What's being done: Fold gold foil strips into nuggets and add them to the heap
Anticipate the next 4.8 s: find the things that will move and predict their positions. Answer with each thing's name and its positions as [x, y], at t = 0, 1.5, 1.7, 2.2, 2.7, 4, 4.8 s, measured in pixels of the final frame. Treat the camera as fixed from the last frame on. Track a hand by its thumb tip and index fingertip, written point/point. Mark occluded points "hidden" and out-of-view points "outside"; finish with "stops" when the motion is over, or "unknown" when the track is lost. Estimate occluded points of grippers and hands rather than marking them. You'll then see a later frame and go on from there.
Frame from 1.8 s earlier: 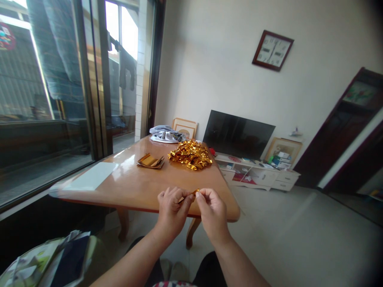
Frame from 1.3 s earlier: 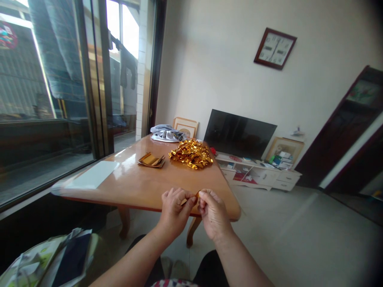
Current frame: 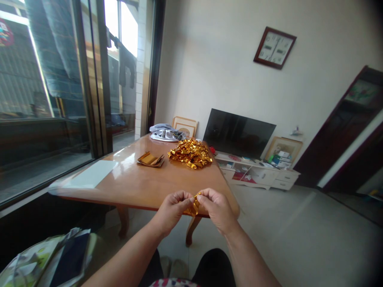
folded gold foil piece: [194, 205] [194, 200] [194, 201] [191, 198] [189, 191] [188, 160] [188, 163]
left hand: [195, 199]/[194, 204] [186, 201]/[186, 204] [186, 201]/[185, 203] [185, 198]/[184, 198] [185, 189]/[184, 194] [184, 162]/[184, 159] [185, 165]/[184, 162]
right hand: [199, 196]/[198, 199] [207, 192]/[206, 195] [206, 193]/[204, 195] [200, 197]/[200, 198] [196, 190]/[198, 191] [195, 163]/[193, 159] [193, 165]/[191, 162]

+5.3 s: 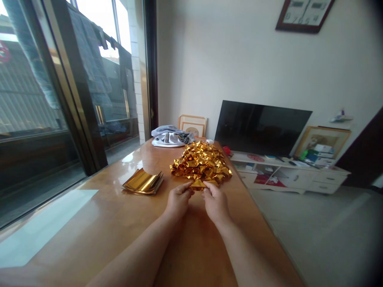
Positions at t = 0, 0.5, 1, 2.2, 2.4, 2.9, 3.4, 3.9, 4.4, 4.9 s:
left hand: [194, 189]/[194, 183] [193, 193]/[195, 184] [193, 193]/[193, 189] [190, 189]/[191, 193] [190, 190]/[191, 193] [189, 192]/[190, 194] [192, 193]/[195, 189] [194, 193]/[199, 192] [194, 190]/[195, 181] [202, 201]/[196, 179]
right hand: [206, 189]/[203, 181] [206, 190]/[203, 182] [206, 190]/[204, 183] [204, 193]/[202, 190] [204, 194]/[204, 193] [205, 193]/[204, 195] [207, 193]/[206, 199] [206, 193]/[205, 198] [207, 191]/[208, 195] [206, 192]/[206, 193]

